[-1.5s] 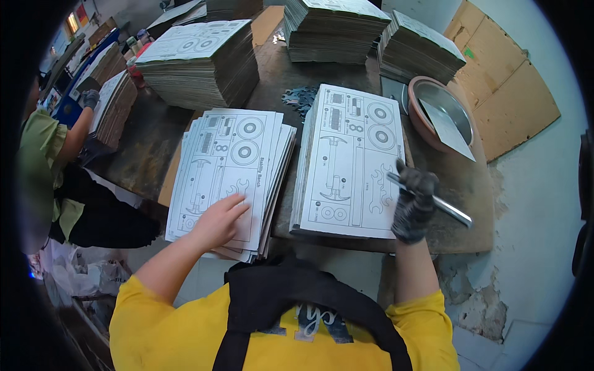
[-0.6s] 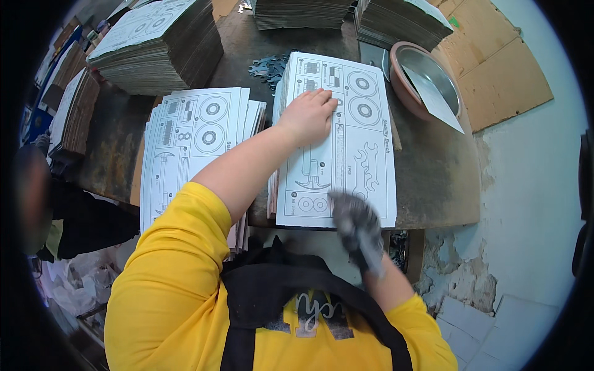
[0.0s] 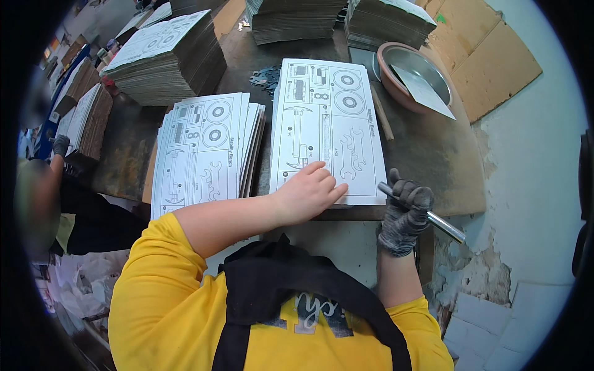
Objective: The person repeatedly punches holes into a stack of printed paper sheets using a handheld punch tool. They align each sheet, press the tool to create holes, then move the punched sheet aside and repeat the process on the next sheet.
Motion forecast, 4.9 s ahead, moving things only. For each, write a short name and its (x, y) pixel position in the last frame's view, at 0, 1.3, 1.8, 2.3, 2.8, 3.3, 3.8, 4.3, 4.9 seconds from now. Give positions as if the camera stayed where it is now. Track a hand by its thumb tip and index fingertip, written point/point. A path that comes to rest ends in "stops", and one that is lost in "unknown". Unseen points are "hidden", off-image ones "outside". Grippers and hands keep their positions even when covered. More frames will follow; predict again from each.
metal rod punch tool: (422, 212) (355, 117) (354, 231) (430, 210) (428, 184) (358, 112) (341, 174) (396, 212) (438, 195)
printed cardboard sheet: (328, 128) (213, 149) (213, 149) (213, 149) hidden hidden hidden hidden hidden
printed cardboard sheet: hidden (327, 131) (327, 131) (327, 129) (203, 154) (202, 146) (202, 146) (202, 146) hidden
printed cardboard sheet: hidden hidden hidden hidden (325, 128) (325, 128) (325, 128) (325, 128) (241, 122)
left hand: (323, 200)/(346, 184) (320, 113)/(326, 99) (317, 108)/(323, 98) (322, 201)/(345, 185) (199, 212)/(207, 198) (313, 113)/(320, 96) (316, 109)/(321, 96) (322, 152)/(331, 134) (209, 186)/(220, 169)
right hand: (425, 194)/(412, 206) (334, 99)/(334, 111) (325, 204)/(330, 214) (435, 192)/(422, 205) (429, 162)/(419, 180) (343, 95)/(342, 108) (322, 164)/(320, 158) (394, 191)/(382, 205) (440, 173)/(428, 187)

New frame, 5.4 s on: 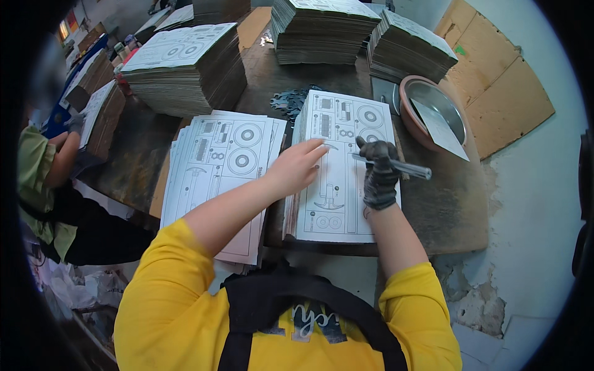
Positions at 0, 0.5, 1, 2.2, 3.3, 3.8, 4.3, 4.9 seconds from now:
metal rod punch tool: (393, 164) (373, 176) (400, 257) (388, 158) (414, 260) (446, 251) (391, 172) (371, 166)
printed cardboard sheet: hidden hidden hidden (347, 166) (347, 166) (293, 151) (221, 173) (221, 173)
left hand: (311, 170)/(322, 149) (339, 149)/(342, 134) (344, 167)/(349, 152) (325, 163)/(336, 146) (344, 216)/(356, 195) (242, 210)/(261, 194) (295, 184)/(306, 164) (338, 155)/(343, 138)
right hand: (380, 147)/(374, 156) (354, 161)/(350, 167) (394, 236)/(383, 249) (374, 140)/(372, 150) (415, 240)/(399, 252) (452, 233)/(438, 243) (381, 152)/(375, 164) (350, 157)/(348, 159)

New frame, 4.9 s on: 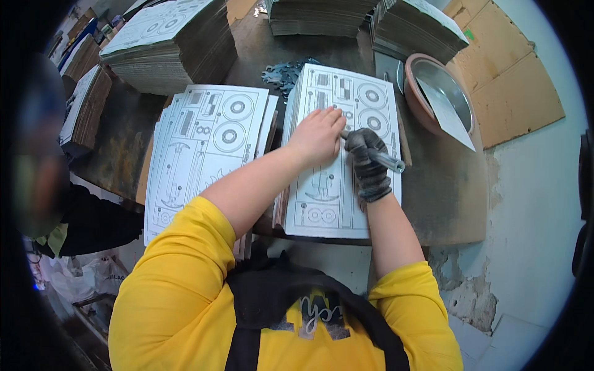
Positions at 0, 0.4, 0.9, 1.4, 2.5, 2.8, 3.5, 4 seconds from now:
metal rod punch tool: (374, 153) (364, 278) (434, 265) (444, 244) (363, 256) (387, 265) (443, 258) (407, 165)
printed cardboard sheet: (342, 153) (342, 153) (354, 163) (203, 174) (197, 178) (197, 178) (197, 178) hidden
printed cardboard sheet: hidden hidden hidden (348, 152) (348, 152) (348, 152) (269, 139) (207, 170)
left hand: (336, 136)/(343, 117) (335, 134)/(342, 118) (339, 232)/(362, 220) (181, 233)/(192, 219) (339, 132)/(343, 116) (340, 138)/(346, 122) (207, 210)/(222, 193) (292, 172)/(309, 152)
right hand: (351, 141)/(349, 143) (342, 248)/(346, 256) (442, 250)/(425, 255) (450, 226)/(435, 235) (340, 226)/(341, 223) (373, 242)/(366, 252) (449, 239)/(433, 247) (395, 142)/(388, 155)

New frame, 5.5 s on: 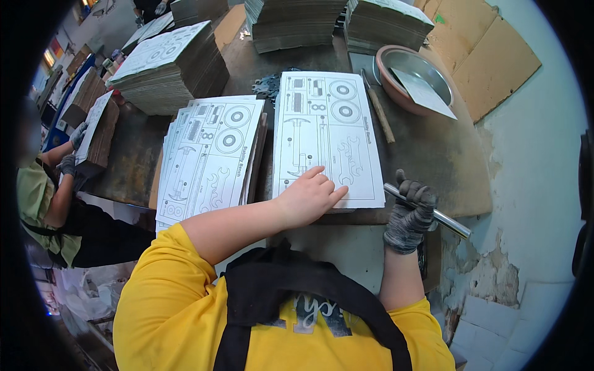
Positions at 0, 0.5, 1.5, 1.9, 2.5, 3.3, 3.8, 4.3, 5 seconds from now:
metal rod punch tool: (427, 210) (422, 194) (346, 127) (321, 243) (410, 219) (388, 152) (358, 121) (358, 234) (400, 204)
printed cardboard sheet: (328, 137) (208, 161) (208, 154) (208, 154) (208, 154) hidden hidden hidden hidden
printed cardboard sheet: hidden (309, 138) (309, 138) (309, 138) (316, 142) (204, 156) stops
left hand: (323, 202)/(344, 187) (192, 218)/(199, 201) (312, 123)/(316, 107) unknown
right hand: (431, 193)/(418, 205) (423, 175)/(412, 189) (327, 113)/(326, 121) (302, 211)/(302, 204) (409, 196)/(401, 211) (379, 131)/(373, 146) (339, 106)/(338, 114) (331, 208)/(336, 208) (394, 184)/(382, 195)

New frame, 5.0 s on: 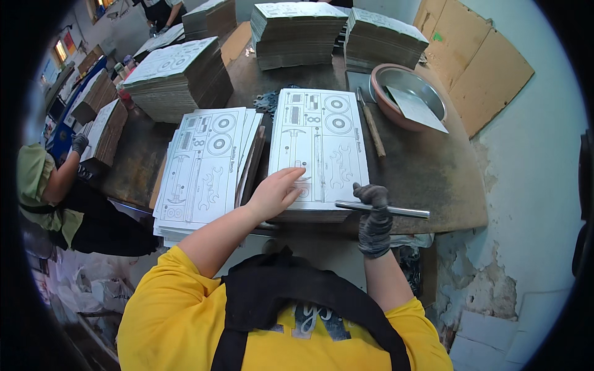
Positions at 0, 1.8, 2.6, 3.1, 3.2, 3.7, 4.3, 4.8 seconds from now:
metal rod punch tool: (382, 210) (334, 226) (332, 232) (349, 239) (352, 237) (384, 244) (422, 231) (352, 162)
printed cardboard sheet: (318, 147) (318, 147) (318, 147) (318, 147) (318, 147) (322, 148) (247, 126) (204, 163)
right hand: (376, 190)/(365, 201) (321, 215)/(320, 202) (317, 219)/(318, 207) (334, 227)/(330, 221) (335, 225)/(333, 221) (374, 232)/(370, 224) (429, 221)/(417, 212) (334, 156)/(335, 152)

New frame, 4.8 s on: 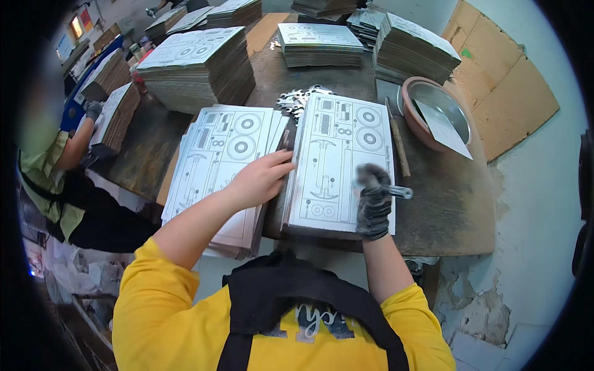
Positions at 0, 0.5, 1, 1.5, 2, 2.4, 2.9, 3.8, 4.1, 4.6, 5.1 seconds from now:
metal rod punch tool: (383, 187) (383, 156) (365, 192) (391, 244) (442, 253) (415, 221) (374, 157) (409, 252) (430, 252) (412, 216) (374, 159)
printed cardboard sheet: (342, 160) (342, 160) (342, 160) (342, 160) (328, 159) (226, 171) (226, 164) (226, 164) (226, 164) hidden hidden
printed cardboard sheet: hidden hidden hidden hidden hidden (342, 163) (342, 163) (342, 163) (335, 163) (214, 172) (214, 167)
left hand: (276, 181)/(291, 165) (342, 141)/(347, 129) (341, 140)/(346, 128) (341, 153)/(347, 140) (307, 201)/(331, 184) (199, 224)/(213, 213) (335, 151)/(341, 134) (340, 205)/(350, 186) (323, 219)/(347, 205) (199, 229)/(211, 215) (335, 155)/(340, 139)
right hand: (367, 179)/(367, 174) (373, 141)/(366, 155) (346, 174)/(344, 176) (386, 228)/(372, 234) (443, 234)/(432, 250) (417, 203)/(405, 219) (363, 140)/(355, 148) (408, 232)/(397, 247) (432, 232)/(421, 247) (409, 196)/(402, 212) (364, 140)/(358, 152)

